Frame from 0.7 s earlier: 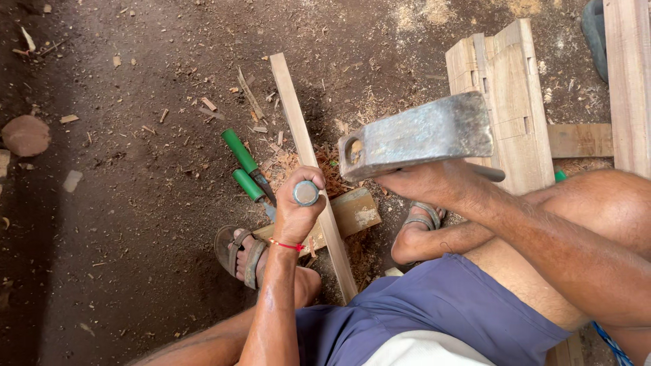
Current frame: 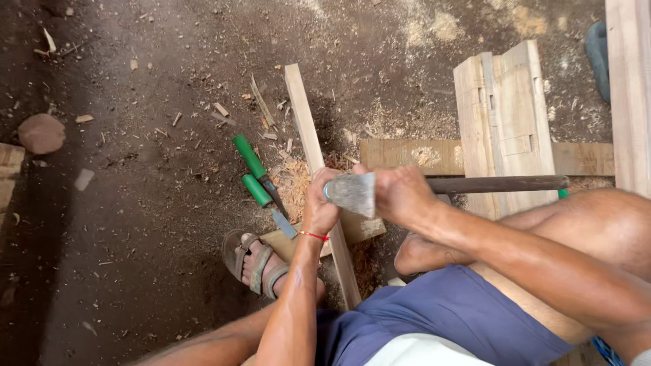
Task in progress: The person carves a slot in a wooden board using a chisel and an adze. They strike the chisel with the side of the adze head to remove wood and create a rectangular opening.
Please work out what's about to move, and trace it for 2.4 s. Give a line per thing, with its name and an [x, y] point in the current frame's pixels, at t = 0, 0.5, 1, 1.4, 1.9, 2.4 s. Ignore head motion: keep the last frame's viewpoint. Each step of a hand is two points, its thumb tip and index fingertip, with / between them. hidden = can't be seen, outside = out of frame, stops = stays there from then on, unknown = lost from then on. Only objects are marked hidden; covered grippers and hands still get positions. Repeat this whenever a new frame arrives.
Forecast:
adze with dark wooden handle: [429, 186] [458, 162] [427, 132] [369, 146] [382, 119] [430, 78]
green-handled narrow chisel: [329, 191] [282, 169] [281, 172] [276, 174] stops
left hand: [351, 194]/[348, 185] [283, 144]/[261, 133] [300, 168]/[272, 162] [326, 199]/[313, 178] outside outside
right hand: [358, 199]/[358, 181] [404, 164]/[400, 161] [387, 158]/[382, 148] [389, 107]/[390, 105] [423, 97]/[424, 77] [433, 155]/[407, 110]

